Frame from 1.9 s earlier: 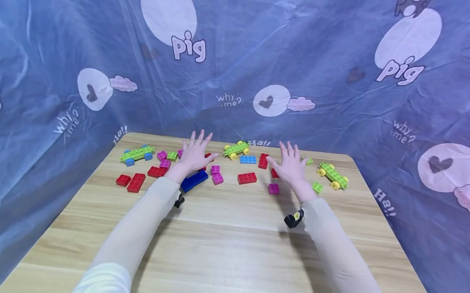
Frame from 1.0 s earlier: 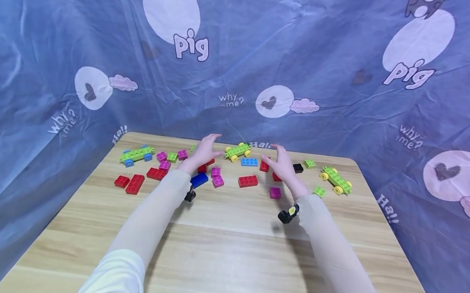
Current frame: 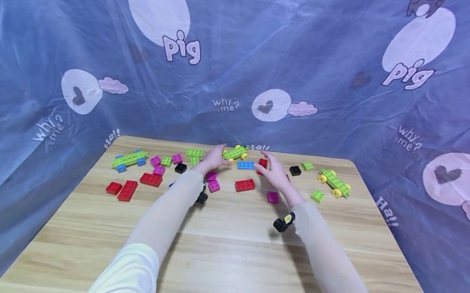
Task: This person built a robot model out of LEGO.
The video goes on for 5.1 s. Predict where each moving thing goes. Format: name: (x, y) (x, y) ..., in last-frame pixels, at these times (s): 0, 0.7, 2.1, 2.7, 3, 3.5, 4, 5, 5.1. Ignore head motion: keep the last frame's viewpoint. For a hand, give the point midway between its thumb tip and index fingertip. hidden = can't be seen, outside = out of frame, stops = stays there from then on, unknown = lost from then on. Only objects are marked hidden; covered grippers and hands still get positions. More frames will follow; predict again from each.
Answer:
lime green car base with yellow wheels: (235, 152) (236, 153) (237, 150) (235, 172) (233, 184) (231, 200) (230, 212) (228, 226) (227, 225)
left hand: (234, 153) (236, 156) (236, 155) (233, 176) (231, 190) (229, 206) (228, 217) (224, 231) (224, 230)
right hand: (262, 157) (261, 159) (263, 157) (259, 174) (256, 186) (248, 201) (246, 215) (243, 233) (243, 233)

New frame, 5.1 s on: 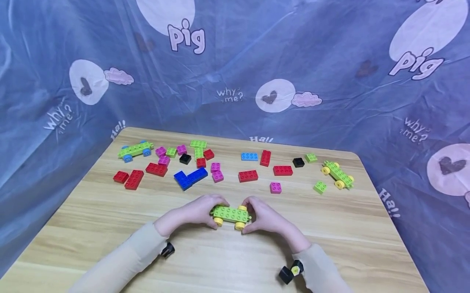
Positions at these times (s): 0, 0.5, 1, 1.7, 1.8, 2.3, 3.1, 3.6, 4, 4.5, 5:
left hand: (228, 220) (224, 211) (222, 210) (224, 204) (223, 204) (221, 212) (224, 215) (223, 215) (223, 215) (223, 209) (221, 177)
right hand: (246, 223) (244, 222) (245, 223) (244, 228) (244, 226) (237, 213) (236, 216) unknown

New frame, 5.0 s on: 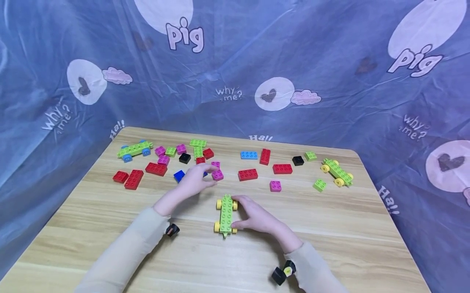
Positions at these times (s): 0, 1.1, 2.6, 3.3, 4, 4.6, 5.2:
magenta 2x2 brick: (217, 175) (217, 175) (219, 175) (220, 178) (226, 191) (227, 198) (227, 202)
left hand: (221, 176) (222, 176) (223, 178) (223, 178) (231, 190) (232, 196) (228, 204)
right hand: (235, 212) (235, 213) (235, 212) (235, 212) (236, 195) (235, 200) (234, 204)

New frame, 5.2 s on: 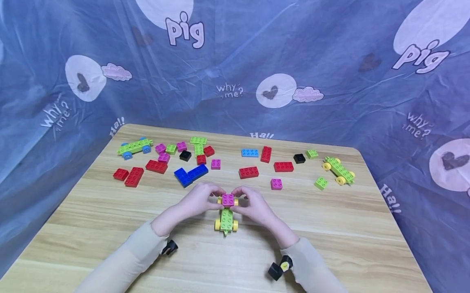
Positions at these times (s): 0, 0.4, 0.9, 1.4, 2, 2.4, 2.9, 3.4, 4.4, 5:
left hand: (229, 203) (229, 204) (229, 205) (230, 206) (230, 206) (229, 206) (230, 206) (230, 207) (211, 172) (194, 149)

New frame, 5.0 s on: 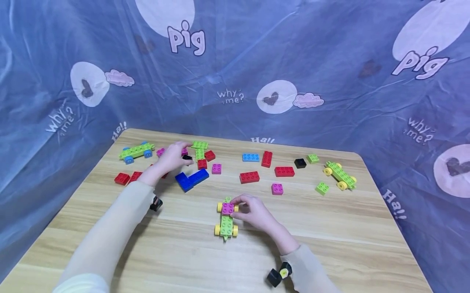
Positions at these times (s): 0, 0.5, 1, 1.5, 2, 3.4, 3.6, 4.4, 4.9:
lime green 2x4 brick: (201, 154) (201, 154) (200, 153) (200, 153) (200, 153) (199, 150) (203, 152) (223, 178) (229, 194)
left hand: (195, 153) (197, 152) (201, 154) (201, 154) (201, 154) (200, 149) (204, 152) (225, 177) (231, 194)
right hand: (235, 211) (235, 211) (234, 211) (235, 211) (235, 211) (235, 210) (235, 209) (238, 190) (236, 195)

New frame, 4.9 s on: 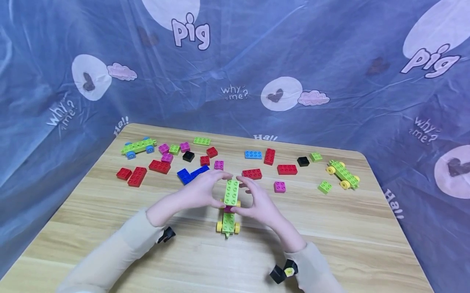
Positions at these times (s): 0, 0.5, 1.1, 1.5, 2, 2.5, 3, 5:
lime green 2x4 brick: (231, 193) (232, 201) (230, 208) stops
left hand: (234, 192) (234, 200) (232, 207) (232, 209) (227, 210) stops
right hand: (238, 193) (237, 204) (234, 210) stops

